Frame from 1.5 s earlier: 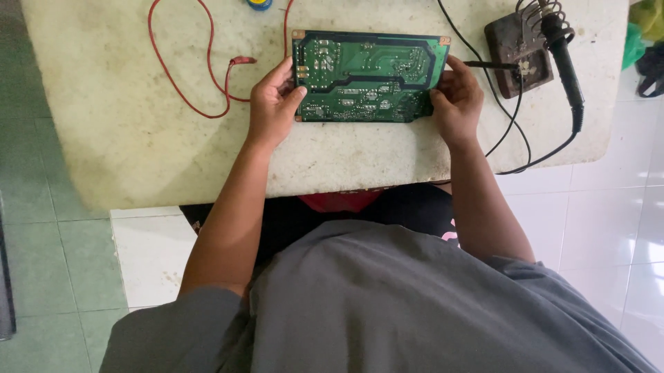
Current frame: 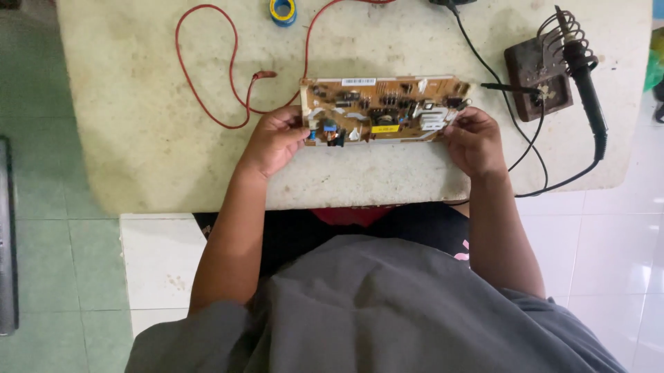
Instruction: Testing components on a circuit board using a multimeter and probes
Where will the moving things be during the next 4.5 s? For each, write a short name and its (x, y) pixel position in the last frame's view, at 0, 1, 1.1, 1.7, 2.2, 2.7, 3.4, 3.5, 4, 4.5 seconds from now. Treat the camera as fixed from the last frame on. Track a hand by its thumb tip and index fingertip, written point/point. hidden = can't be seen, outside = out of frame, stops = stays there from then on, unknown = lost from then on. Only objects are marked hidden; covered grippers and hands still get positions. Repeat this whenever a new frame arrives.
circuit board: (384, 111) (378, 111) (378, 110) (375, 110) (373, 112) (371, 109) (369, 111) (368, 110) (369, 112) (367, 117)
left hand: (312, 132)/(315, 112) (289, 124)/(299, 112) (293, 124)/(303, 109) (304, 134)/(304, 104) (311, 134)/(308, 100) (308, 133)/(305, 101) (307, 133)/(306, 103) (307, 134)/(305, 101) (305, 134)/(304, 101) (301, 138)/(300, 104)
right hand: (444, 131)/(455, 115) (442, 131)/(448, 118) (442, 131)/(446, 117) (439, 133)/(449, 117) (441, 132)/(449, 120) (415, 88)/(431, 58) (418, 61)/(426, 93) (422, 62)/(416, 68) (467, 88)/(446, 73) (465, 100)/(455, 83)

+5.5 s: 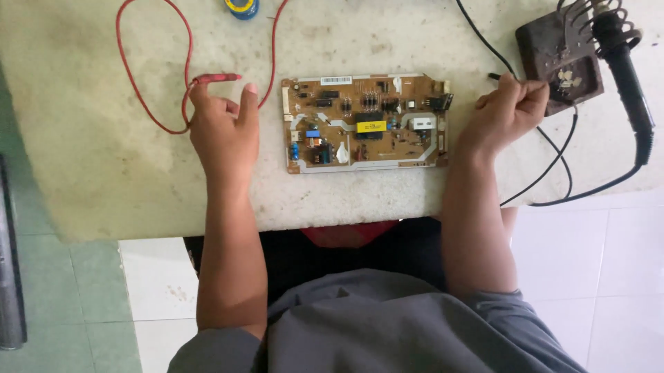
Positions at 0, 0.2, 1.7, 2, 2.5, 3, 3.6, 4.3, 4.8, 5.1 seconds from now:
red multimeter probe: (218, 78) (219, 77) (339, 63) (344, 68) (357, 76) stops
black multimeter probe: (498, 78) (498, 78) (485, 112) (480, 105) (474, 102) (475, 102) (478, 104) (478, 104) (478, 104) (486, 99)
left hand: (250, 86)/(219, 77) (236, 70)/(238, 66) (360, 77)/(360, 72) (367, 80)/(362, 79) (377, 88)/(372, 85) (379, 88)/(380, 83) stops
right hand: (507, 81)/(509, 104) (480, 110)/(499, 110) (461, 124)/(474, 130) (454, 127)/(461, 128) (455, 126)/(460, 128) (454, 122)/(461, 125) (454, 123)/(462, 129) (454, 123)/(461, 127) (454, 123)/(460, 127) (457, 127)/(464, 129)

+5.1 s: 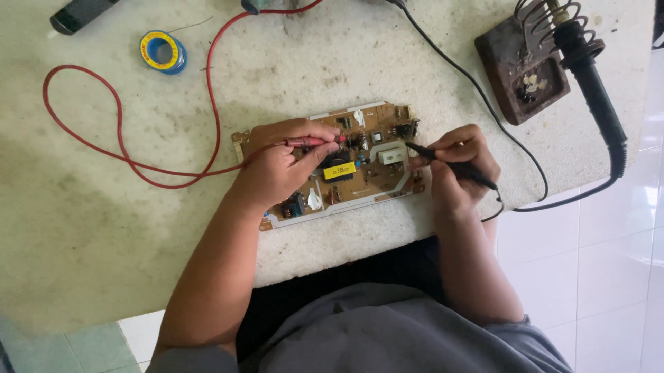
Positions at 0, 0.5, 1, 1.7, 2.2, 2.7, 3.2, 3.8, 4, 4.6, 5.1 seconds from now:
black multimeter probe: (452, 165) (410, 196) (406, 193) (405, 193) (404, 194) (404, 193) (404, 193) (409, 199) (401, 202) (402, 203) (422, 179)
right hand: (427, 161)/(434, 162) (388, 188)/(401, 194) (386, 183)/(396, 191) (386, 185)/(394, 192) (387, 187)/(396, 194) (386, 186)/(394, 194) (387, 186)/(395, 193) (393, 189)/(403, 199) (388, 192)/(392, 202) (389, 192)/(394, 204) (402, 176)/(415, 184)

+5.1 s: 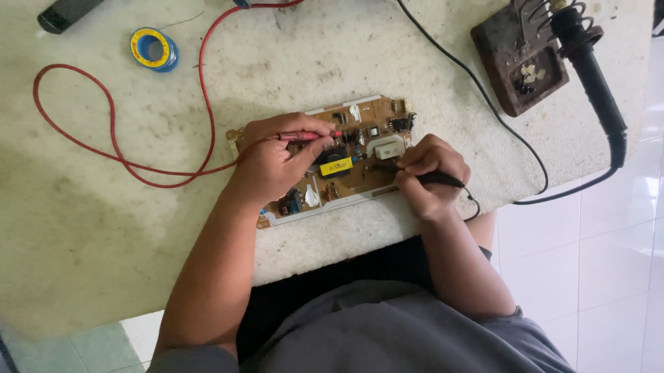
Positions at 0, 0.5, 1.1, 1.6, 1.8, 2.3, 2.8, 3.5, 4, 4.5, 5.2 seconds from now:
red multimeter probe: (305, 136) (306, 136) (265, 132) (279, 137) (278, 136) (283, 136) stops
black multimeter probe: (420, 174) (412, 173) (414, 173) (413, 174) (413, 174) (412, 174) (411, 174) (412, 173) (411, 173) (388, 204) (388, 205)
left hand: (331, 138)/(335, 136) (331, 136)/(335, 133) (299, 135)/(289, 134) (305, 144)/(300, 144) (305, 140)/(299, 140) (310, 139)/(305, 141) (310, 140)/(306, 142) (312, 139)/(305, 142) (313, 138)/(306, 141) (309, 138)/(305, 144) (311, 140)/(304, 147)
right hand: (400, 172)/(413, 180) (393, 170)/(403, 177) (393, 171)/(404, 177) (394, 172)/(404, 177) (394, 170)/(405, 177) (394, 170)/(403, 178) (393, 170)/(403, 176) (393, 170)/(404, 177) (395, 169)/(405, 178) (373, 206)/(383, 209) (378, 202)/(389, 209)

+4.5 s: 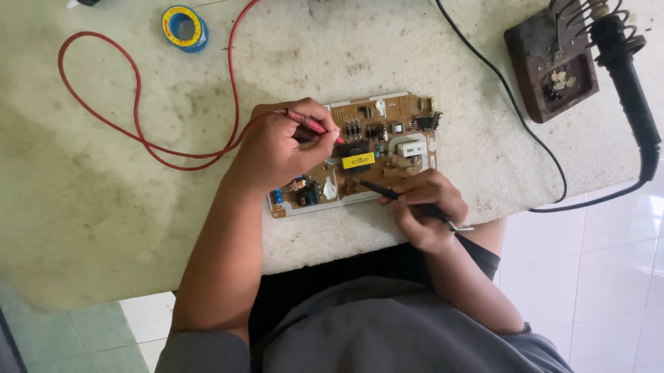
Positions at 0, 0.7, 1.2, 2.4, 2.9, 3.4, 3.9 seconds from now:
red multimeter probe: (313, 125) (313, 125) (300, 132) (323, 164) stops
left hand: (335, 128)/(331, 133) (337, 130)/(330, 137) (330, 140)/(328, 141) (344, 173)/(342, 173) stops

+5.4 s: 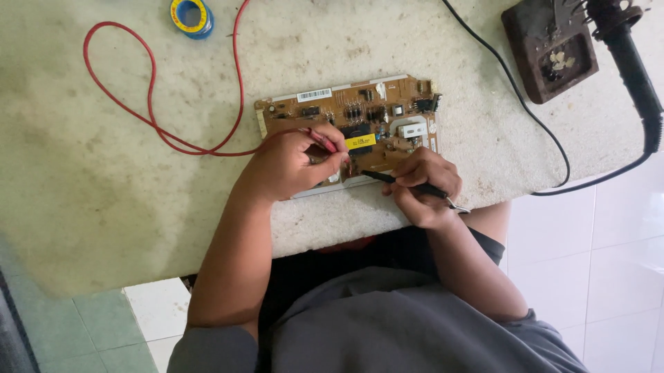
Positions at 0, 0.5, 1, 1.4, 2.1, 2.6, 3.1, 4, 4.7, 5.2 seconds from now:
red multimeter probe: (326, 143) (226, 190) (229, 195) (229, 196) (230, 175) (229, 137) (219, 139) (236, 139) stops
black multimeter probe: (406, 183) (408, 181) (409, 177) (416, 173) (361, 156) (342, 154) (337, 144) (373, 140) stops
left hand: (343, 152)/(344, 152) (249, 179)/(238, 181) (251, 181)/(238, 189) (253, 183)/(238, 191) (258, 161)/(244, 166) (253, 125)/(240, 133) (242, 124)/(230, 133) (257, 126)/(250, 136) stops
right hand: (394, 181)/(403, 188) (394, 178)/(404, 185) (398, 174)/(407, 178) (410, 169)/(418, 177) (363, 151)/(365, 164) (329, 149)/(337, 155) (342, 143)/(346, 157) (378, 137)/(380, 151) (379, 130)/(382, 142) (370, 129)/(376, 143)

